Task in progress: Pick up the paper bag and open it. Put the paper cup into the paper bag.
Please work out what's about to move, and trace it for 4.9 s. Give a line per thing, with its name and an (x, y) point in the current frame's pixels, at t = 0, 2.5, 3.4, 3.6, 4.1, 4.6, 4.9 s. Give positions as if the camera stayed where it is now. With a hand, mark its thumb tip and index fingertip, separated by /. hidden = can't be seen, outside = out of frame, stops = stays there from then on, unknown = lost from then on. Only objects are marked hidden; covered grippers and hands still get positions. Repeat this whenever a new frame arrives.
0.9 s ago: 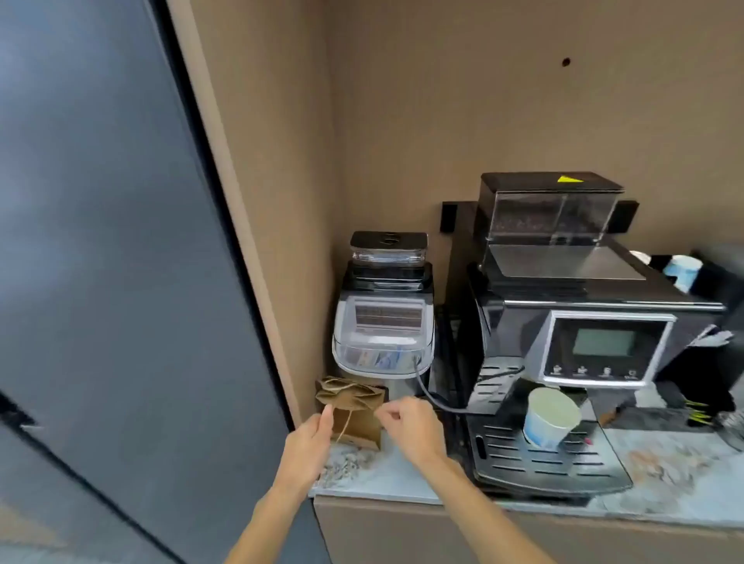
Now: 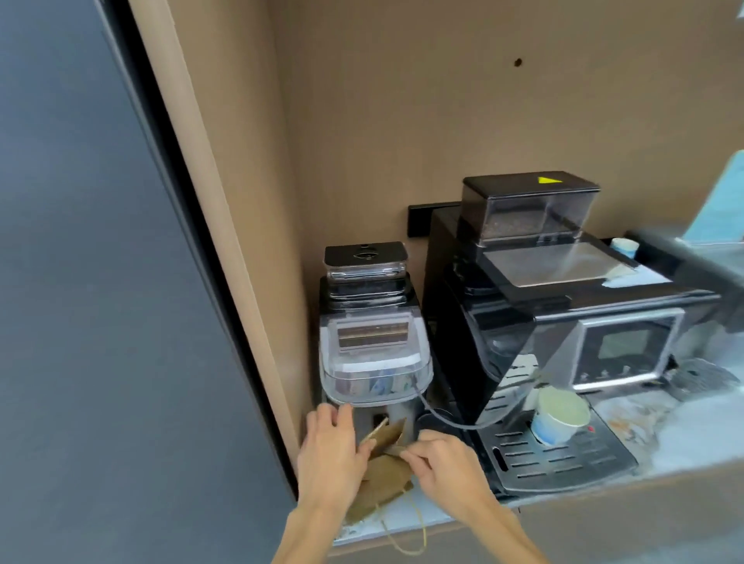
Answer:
brown paper bag: (379, 474) hidden (655, 368) (649, 369) (659, 367) (659, 357) (654, 353)

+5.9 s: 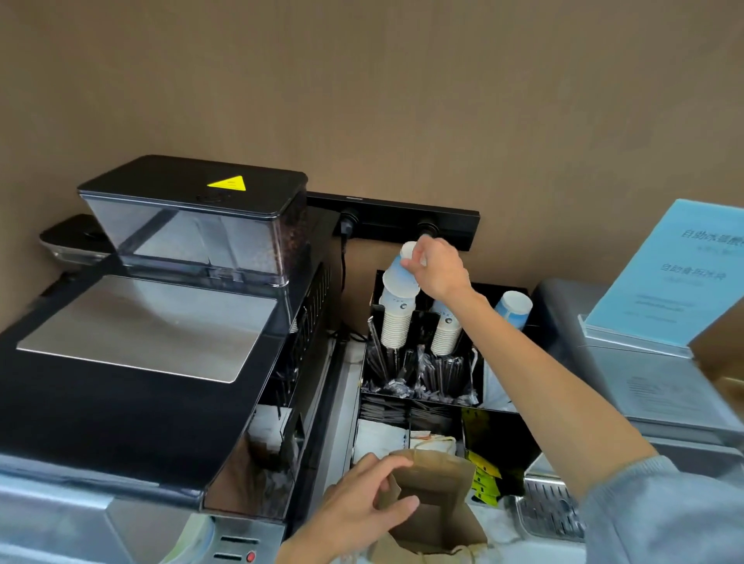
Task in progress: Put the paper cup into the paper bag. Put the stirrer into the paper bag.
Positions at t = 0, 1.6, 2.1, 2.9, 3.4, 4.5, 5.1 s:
brown paper bag: (430, 512) (415, 539) (429, 524) (430, 522) (431, 521) (438, 511) (435, 513)
blue and white paper cup: (403, 271) (419, 483) (417, 527) (421, 524) stops
left hand: (420, 500)/(418, 461) (406, 508)/(416, 469) (405, 506)/(424, 468) (415, 499)/(425, 453) (414, 496)/(427, 452) (423, 502)/(431, 455) (417, 508)/(428, 452)
right hand: (404, 259)/(416, 262) (411, 529)/(407, 437) (425, 536)/(414, 486) outside (452, 510)/(430, 473) (389, 321)/(395, 341) (467, 447)/(467, 465)

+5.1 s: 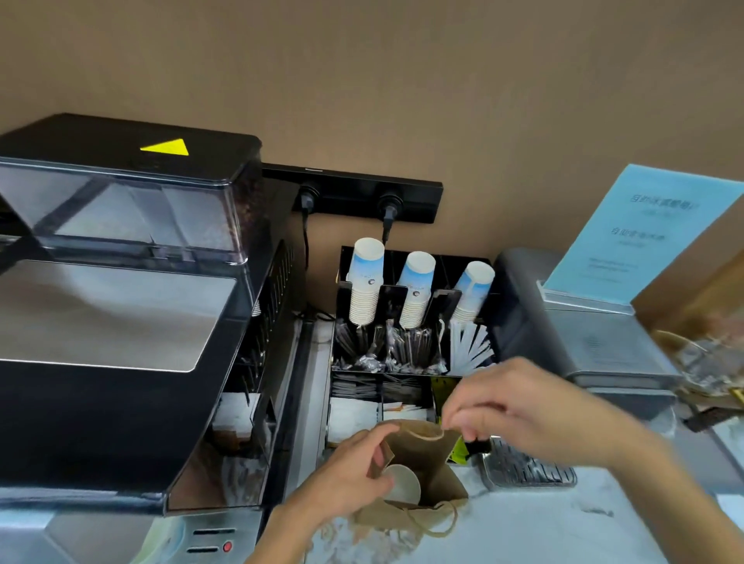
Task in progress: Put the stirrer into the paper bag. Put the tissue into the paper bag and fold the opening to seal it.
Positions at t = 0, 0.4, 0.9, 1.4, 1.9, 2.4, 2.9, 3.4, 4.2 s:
brown paper bag: (414, 479) (413, 475) (408, 484) (404, 489) (410, 497) (450, 498) (449, 489) (451, 484) (438, 494)
thin wrapped stirrer: (445, 426) (454, 411) hidden hidden hidden hidden hidden hidden hidden
white tissue: (738, 517) (738, 517) (738, 517) (738, 517) (738, 517) (738, 517) (738, 520) (718, 516) (475, 462)
left hand: (396, 476)/(404, 423) (399, 490)/(406, 418) (400, 501)/(407, 419) (389, 505)/(399, 415) (398, 515)/(405, 422) (425, 524)/(428, 442) (423, 516)/(422, 437) (426, 508)/(425, 433) (432, 512)/(420, 425)
right hand: (446, 414)/(446, 431) (493, 374)/(477, 395) (404, 477)/(410, 480) (386, 504)/(381, 502) (399, 494)/(385, 479) (603, 478)/(602, 493) outside (719, 518)/(742, 518) (481, 451)/(465, 459)

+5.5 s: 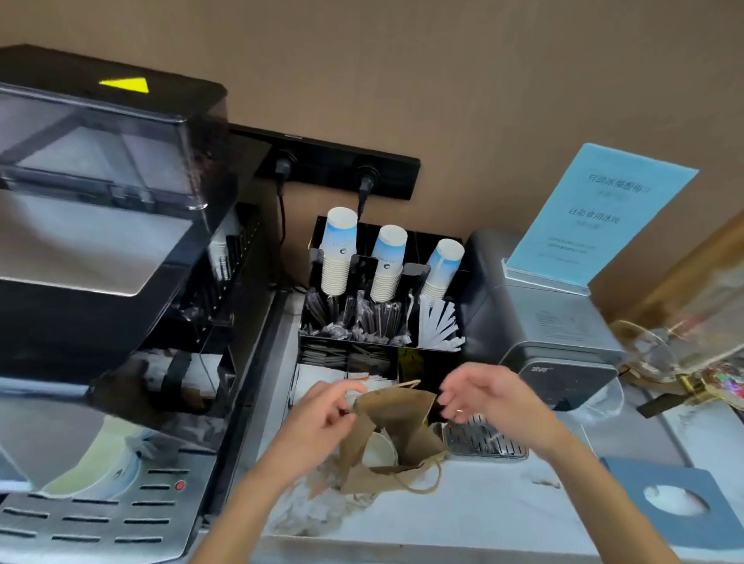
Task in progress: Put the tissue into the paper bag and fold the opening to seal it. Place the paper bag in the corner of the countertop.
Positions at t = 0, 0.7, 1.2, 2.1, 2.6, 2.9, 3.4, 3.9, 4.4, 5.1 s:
brown paper bag: (391, 442) (383, 451) (381, 474) (376, 481) (378, 478) (381, 476) (435, 458) (532, 474) (633, 516) outside
left hand: (349, 418)/(366, 393) (362, 464)/(367, 440) (327, 460)/(352, 443) (376, 466)/(379, 467) (360, 471)/(364, 456) (359, 466)/(356, 452) (407, 434)/(407, 450) (500, 438)/(523, 455) (603, 461)/(630, 469) outside
right hand: (464, 391)/(451, 397) (400, 467)/(398, 427) (418, 475)/(427, 455) (374, 467)/(370, 443) (395, 472)/(396, 465) (408, 472)/(409, 471) (463, 440)/(468, 449) (563, 456)/(580, 480) (690, 522)/(688, 539) outside

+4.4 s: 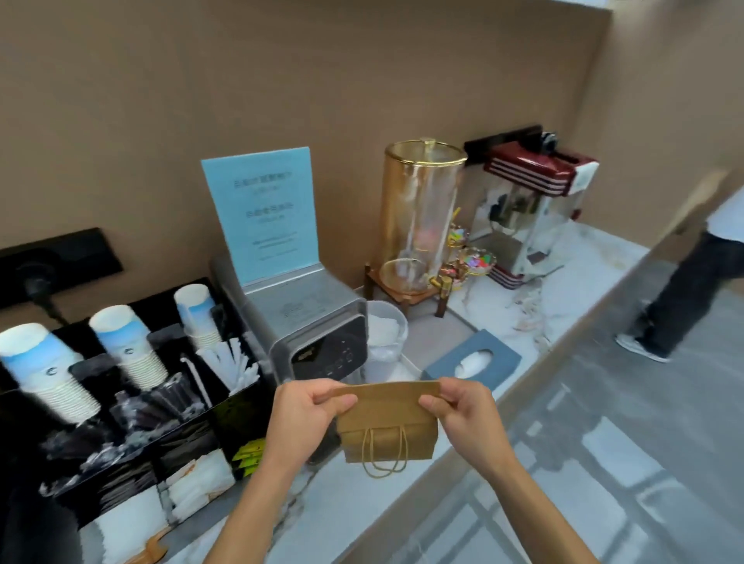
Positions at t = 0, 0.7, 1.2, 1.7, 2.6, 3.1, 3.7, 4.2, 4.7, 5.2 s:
brown paper bag: (387, 422) (576, 392) (689, 353) (698, 282) (654, 221) (628, 201) (572, 212) (563, 218) stops
left hand: (351, 399)/(360, 394) (538, 359)/(560, 356) (654, 325)/(675, 318) (674, 266)/(683, 266) (636, 214)/(647, 207) (612, 199)/(624, 189) (562, 210)/(561, 211) (556, 219)/(555, 221) (554, 217)/(552, 220) (553, 220)/(549, 219)
right hand: (422, 394)/(429, 405) (609, 377)/(602, 374) (719, 338)/(720, 348) (718, 275)/(739, 285) (664, 215)/(665, 218) (631, 199)/(633, 199) (574, 205)/(573, 206) (563, 213)/(560, 214) (563, 214)/(556, 218) (565, 210)/(550, 210)

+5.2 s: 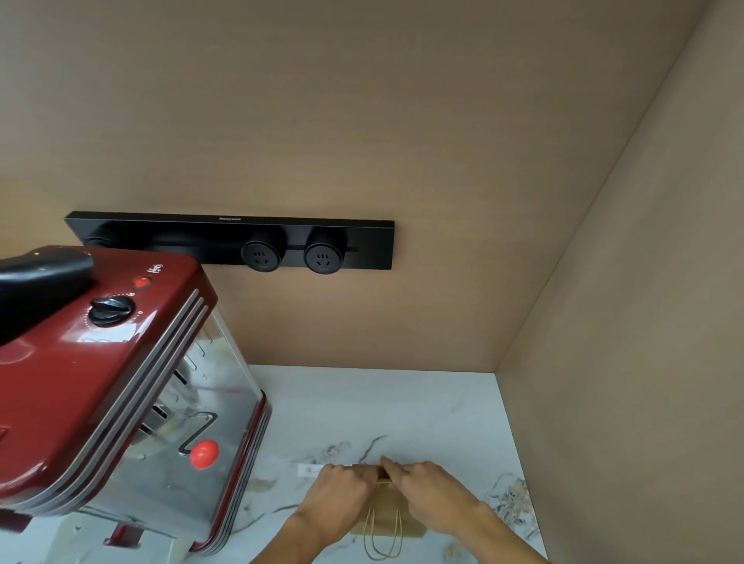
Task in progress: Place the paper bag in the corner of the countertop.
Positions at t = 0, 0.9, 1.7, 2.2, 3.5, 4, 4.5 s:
left hand: (347, 486)/(368, 469) (387, 475)/(394, 464) (362, 487)/(390, 460) (352, 538)/(387, 490) (403, 463)/(367, 444) (382, 484)/(362, 467) (373, 515)/(369, 512)
right hand: (413, 482)/(384, 451) (409, 546)/(390, 498) (410, 551)/(383, 501) (416, 535)/(391, 496) (406, 533)/(395, 501) (399, 504)/(399, 512) (396, 516)/(403, 508)

